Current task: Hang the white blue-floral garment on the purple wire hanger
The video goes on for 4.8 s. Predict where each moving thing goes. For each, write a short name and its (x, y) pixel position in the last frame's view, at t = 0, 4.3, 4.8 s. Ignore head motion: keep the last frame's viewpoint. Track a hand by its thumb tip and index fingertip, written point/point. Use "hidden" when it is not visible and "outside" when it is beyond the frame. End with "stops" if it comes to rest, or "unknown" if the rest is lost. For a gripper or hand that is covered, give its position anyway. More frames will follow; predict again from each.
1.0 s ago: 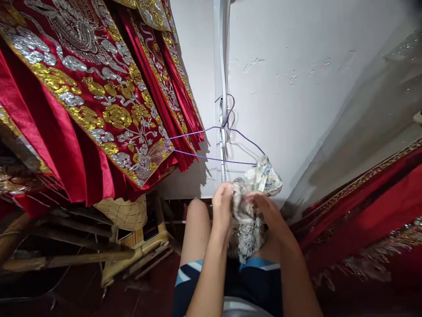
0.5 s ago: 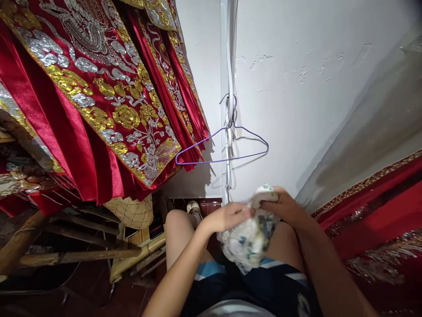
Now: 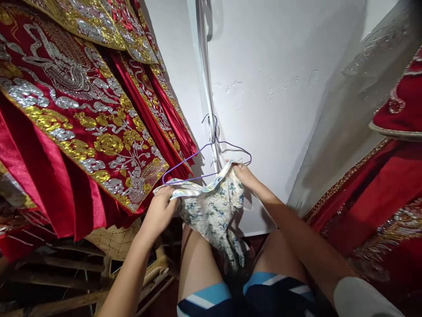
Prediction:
white blue-floral garment: (214, 210) hidden (210, 200)
right hand: (230, 164)/(229, 170) (257, 253)/(242, 261) (242, 233)/(236, 233)

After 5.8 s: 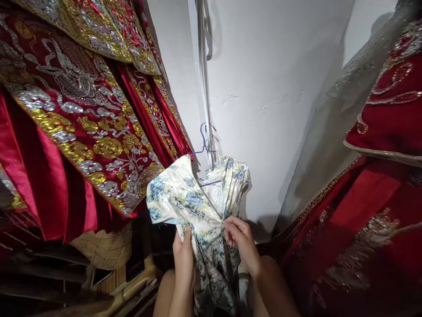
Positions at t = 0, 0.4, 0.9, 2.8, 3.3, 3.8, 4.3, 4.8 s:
white blue-floral garment: (203, 216) (205, 221) (220, 241) (207, 192) (232, 244) (229, 252) (209, 232) (207, 206)
left hand: (189, 224)/(186, 222) (213, 247)/(209, 234) (216, 256)/(222, 259) (157, 194)/(160, 186) (209, 211)/(214, 213) (214, 257)/(220, 250) (166, 204)/(167, 207) (167, 174)/(162, 184)
right hand: (224, 222)/(223, 232) (221, 239)/(220, 247) (221, 236)/(223, 242) (222, 209)/(222, 217) (242, 232)/(251, 246) (227, 203)/(226, 196) (230, 176)/(233, 179) (245, 171)/(246, 152)

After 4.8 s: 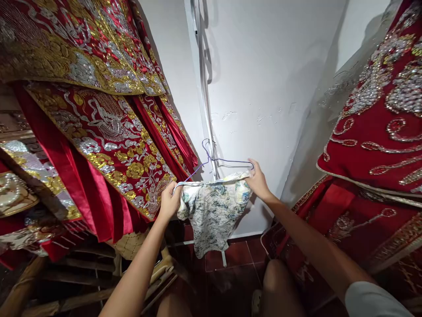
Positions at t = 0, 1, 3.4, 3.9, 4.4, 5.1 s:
white blue-floral garment: (214, 210) (217, 213) hidden (219, 237) (218, 181) (209, 190)
purple wire hanger: (214, 169) (213, 168) hidden hidden (212, 133) (212, 133)
left hand: (181, 186)/(178, 194) (184, 181)/(190, 183) unknown
right hand: (244, 178)/(245, 161) (241, 174)/(243, 166) (258, 209)/(228, 194) (280, 185)/(273, 185) (274, 92)/(270, 101) (247, 165)/(260, 154)

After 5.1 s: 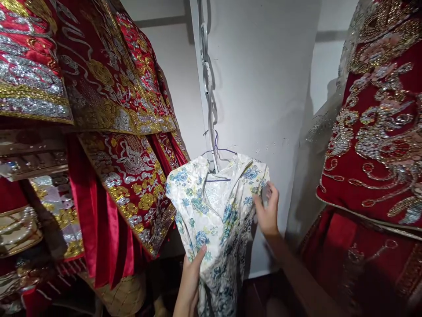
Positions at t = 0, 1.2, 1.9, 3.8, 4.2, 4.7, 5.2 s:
white blue-floral garment: (218, 220) (227, 209) (231, 213) (231, 216) (238, 235) (249, 298) (246, 278)
left hand: (202, 243)/(197, 234) (235, 234)/(238, 232) (235, 250)/(242, 250) (192, 195)/(194, 191) (233, 211)/(234, 213) (254, 277)/(248, 234) (234, 292)/(241, 289)
right hand: (253, 194)/(264, 184) (233, 213)/(252, 223) (224, 153)/(230, 162) (227, 214)/(229, 226) (232, 261)/(237, 274) (237, 240)/(229, 250) (264, 249)/(255, 245)

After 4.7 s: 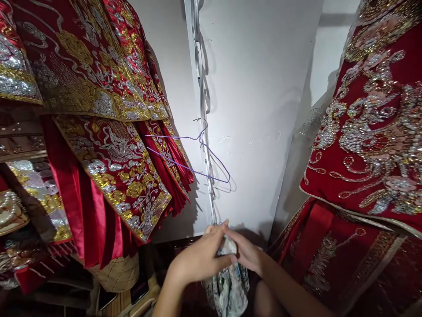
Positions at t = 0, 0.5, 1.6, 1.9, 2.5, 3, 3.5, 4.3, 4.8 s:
white blue-floral garment: (228, 277) (227, 260) (231, 170) (239, 154) (197, 129) (204, 99) (191, 96) (176, 81) (184, 78)
purple wire hanger: (191, 155) (191, 155) (196, 121) (211, 71) (176, 3) (191, 14) (188, 58) (186, 33) (193, 46)
left hand: (234, 260)/(232, 222) (216, 272)/(223, 271) unknown
right hand: (221, 227)/(214, 236) (245, 236)/(238, 232) (241, 134)/(239, 154) (268, 95)/(273, 125) (258, 32)/(268, 69) (273, 37)/(290, 71) (259, 52)/(279, 79) (261, 43)/(288, 70) (262, 36)/(290, 69)

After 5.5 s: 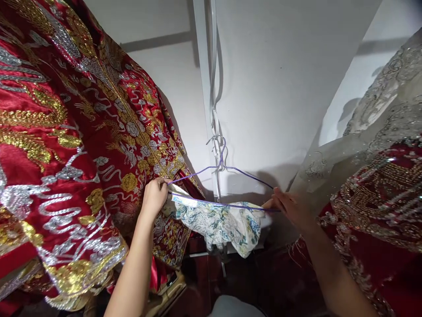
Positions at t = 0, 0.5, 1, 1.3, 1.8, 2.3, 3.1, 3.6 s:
white blue-floral garment: (218, 222) (184, 223) (188, 221) (194, 220) (204, 215) (199, 222) (233, 221) (228, 215)
purple wire hanger: (222, 186) (224, 183) (228, 183) (228, 182) (227, 185) (232, 181) (226, 176) (220, 175)
left hand: (164, 184)/(172, 181) (169, 181)/(176, 178) (171, 174)/(175, 172) (171, 172)/(175, 169) (192, 166)/(197, 165) (204, 170)/(201, 179) (201, 169)/(194, 180) (191, 180)/(191, 176)

